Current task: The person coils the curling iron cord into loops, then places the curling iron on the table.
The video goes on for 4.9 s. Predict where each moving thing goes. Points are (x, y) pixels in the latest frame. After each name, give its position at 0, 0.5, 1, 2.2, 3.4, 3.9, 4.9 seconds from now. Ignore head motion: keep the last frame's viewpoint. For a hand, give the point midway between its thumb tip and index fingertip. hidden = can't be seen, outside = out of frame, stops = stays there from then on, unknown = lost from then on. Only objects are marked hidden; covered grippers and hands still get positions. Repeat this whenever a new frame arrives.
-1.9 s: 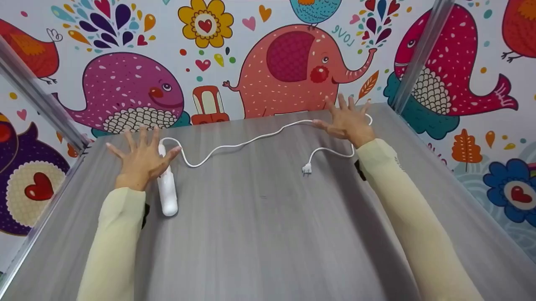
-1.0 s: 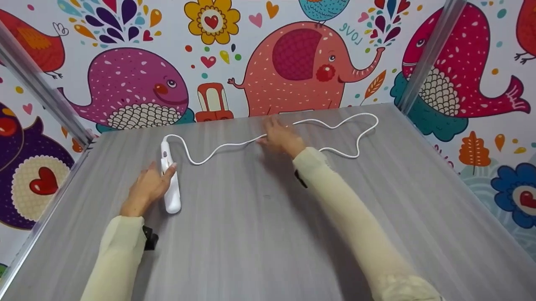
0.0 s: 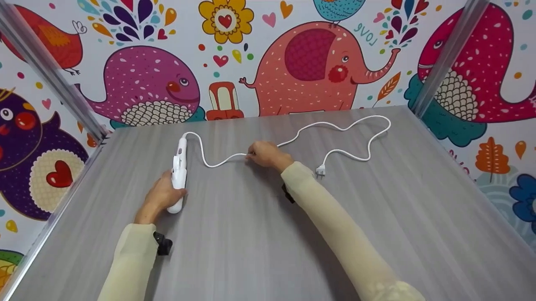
white curling iron with cord: (179, 172) (182, 177) (190, 175) (209, 181) (214, 180) (218, 169) (253, 177)
left hand: (177, 185) (175, 190) (176, 189) (197, 190) (205, 190) (210, 179) (243, 186)
right hand: (248, 162) (268, 159) (289, 161) (343, 166) (302, 176) (283, 182) (290, 192)

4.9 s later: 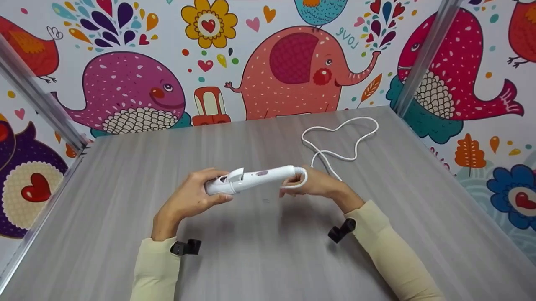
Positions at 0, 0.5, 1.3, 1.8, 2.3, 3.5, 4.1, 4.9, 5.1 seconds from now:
white curling iron with cord: (243, 181) (252, 189) (250, 184) (245, 172) (241, 167) (259, 188) (258, 184) (243, 165) (243, 165)
left hand: (232, 191) (243, 200) (244, 194) (236, 181) (233, 177) (249, 198) (252, 195) (236, 177) (238, 178)
right hand: (280, 195) (289, 178) (290, 174) (291, 172) (288, 178) (300, 170) (298, 162) (286, 172) (283, 175)

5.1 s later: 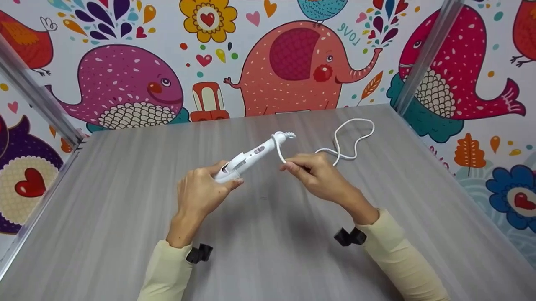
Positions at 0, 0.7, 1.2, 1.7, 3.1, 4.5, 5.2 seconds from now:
white curling iron with cord: (242, 162) (234, 166) (245, 175) (253, 183) (261, 178) (254, 164) (251, 163)
left hand: (236, 175) (226, 176) (237, 187) (245, 195) (252, 192) (246, 178) (243, 176)
right hand: (282, 173) (282, 180) (287, 175) (298, 173) (291, 162) (292, 167) (285, 155)

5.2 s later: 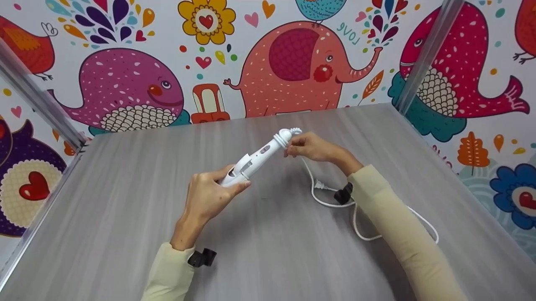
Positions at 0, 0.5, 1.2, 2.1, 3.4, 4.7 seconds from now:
white curling iron with cord: (250, 165) (239, 157) (251, 175) (233, 157) (236, 157) (251, 179)
left hand: (242, 178) (231, 173) (243, 189) (229, 173) (228, 173) (244, 193)
right hand: (285, 157) (270, 134) (278, 148) (256, 135) (273, 150) (271, 154)

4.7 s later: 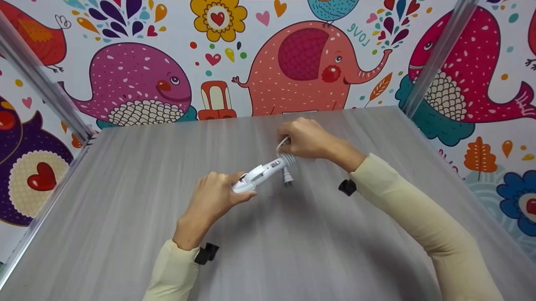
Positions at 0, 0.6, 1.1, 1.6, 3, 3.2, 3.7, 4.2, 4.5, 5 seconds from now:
white curling iron with cord: (258, 176) (244, 157) (242, 154) (241, 150) (258, 166) (265, 174) (262, 171) (251, 165) (245, 164) (231, 148)
left hand: (251, 191) (239, 172) (237, 168) (234, 164) (252, 182) (255, 188) (255, 186) (244, 183) (239, 179) (227, 165)
right hand: (278, 153) (268, 140) (273, 145) (280, 149) (284, 148) (287, 151) (279, 144) (266, 144) (262, 144) (266, 156)

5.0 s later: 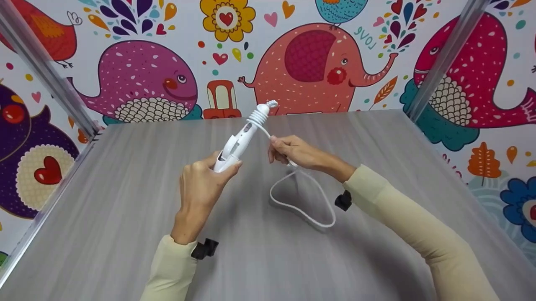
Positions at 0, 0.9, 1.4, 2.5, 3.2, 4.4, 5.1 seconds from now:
white curling iron with cord: (237, 146) (247, 153) (248, 152) (261, 172) (260, 174) (243, 147) (250, 150)
left hand: (232, 163) (240, 167) (241, 168) (252, 187) (252, 188) (236, 163) (241, 165)
right hand: (271, 155) (284, 160) (278, 165) (284, 146) (279, 149) (273, 155) (277, 138)

